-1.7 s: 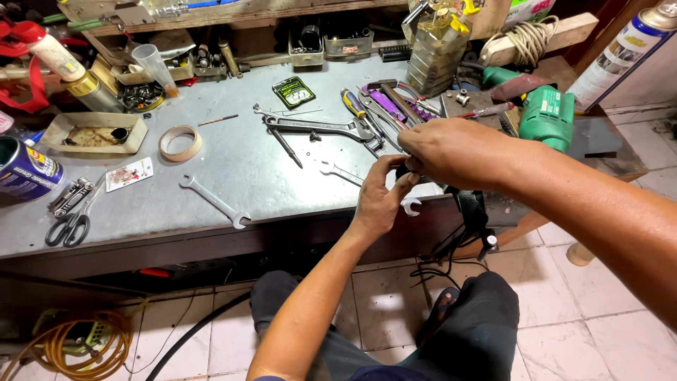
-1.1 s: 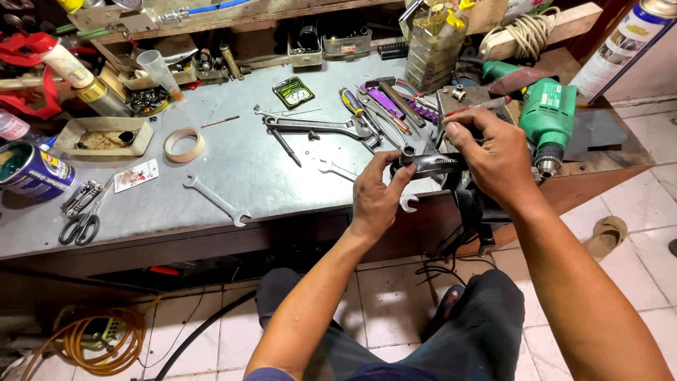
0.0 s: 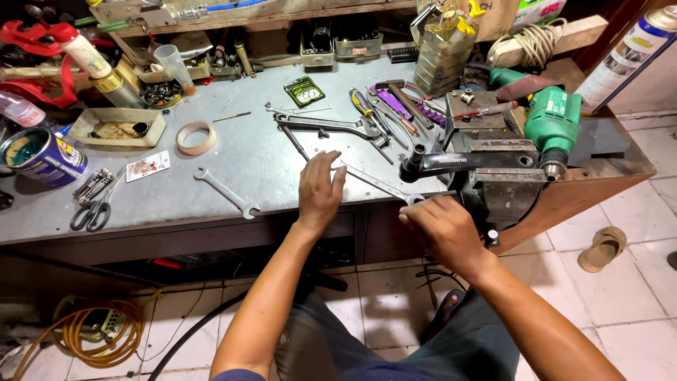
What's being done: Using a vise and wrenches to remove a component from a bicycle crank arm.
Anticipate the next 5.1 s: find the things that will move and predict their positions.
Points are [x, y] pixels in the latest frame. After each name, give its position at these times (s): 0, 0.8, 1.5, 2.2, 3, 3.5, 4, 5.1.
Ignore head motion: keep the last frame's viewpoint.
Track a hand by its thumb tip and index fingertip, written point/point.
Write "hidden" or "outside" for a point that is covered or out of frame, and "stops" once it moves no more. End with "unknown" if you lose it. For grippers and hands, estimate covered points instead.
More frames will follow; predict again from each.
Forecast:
large silver open-ended wrench: [374, 183] [385, 196] [423, 244] [504, 180] [481, 157] [464, 145] [459, 149] [405, 234]
left hand: [345, 168]/[341, 154] [353, 181]/[351, 156] [390, 244]/[386, 236] [414, 180]/[405, 150] [410, 173]/[410, 157] [411, 173]/[410, 157] [411, 172]/[409, 156] [414, 174]/[410, 151]
right hand: [405, 215]/[403, 212] [424, 219]/[422, 215] [471, 253]/[477, 227] [521, 197]/[515, 174] [493, 160]/[479, 144] [464, 138]/[468, 137] [455, 142]/[456, 132] [399, 231]/[386, 239]

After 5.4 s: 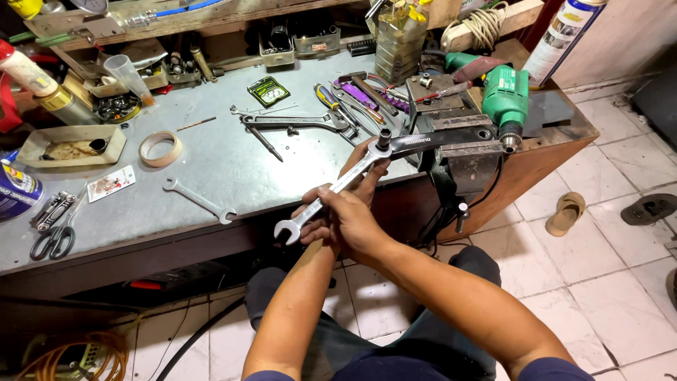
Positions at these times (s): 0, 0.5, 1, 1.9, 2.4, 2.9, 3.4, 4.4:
large silver open-ended wrench: [334, 189] [372, 248] [454, 149] [417, 117] [413, 117] [417, 121] [425, 125] [430, 130]
left hand: [391, 157]/[381, 134] [385, 161]/[379, 139] [395, 155]/[388, 150] stops
right hand: [321, 191]/[306, 200] [365, 267]/[349, 266] [469, 144]/[475, 149] [412, 107]/[436, 112] [401, 104]/[428, 107] [405, 108]/[430, 117] [426, 127]/[447, 117] [430, 132]/[461, 126]

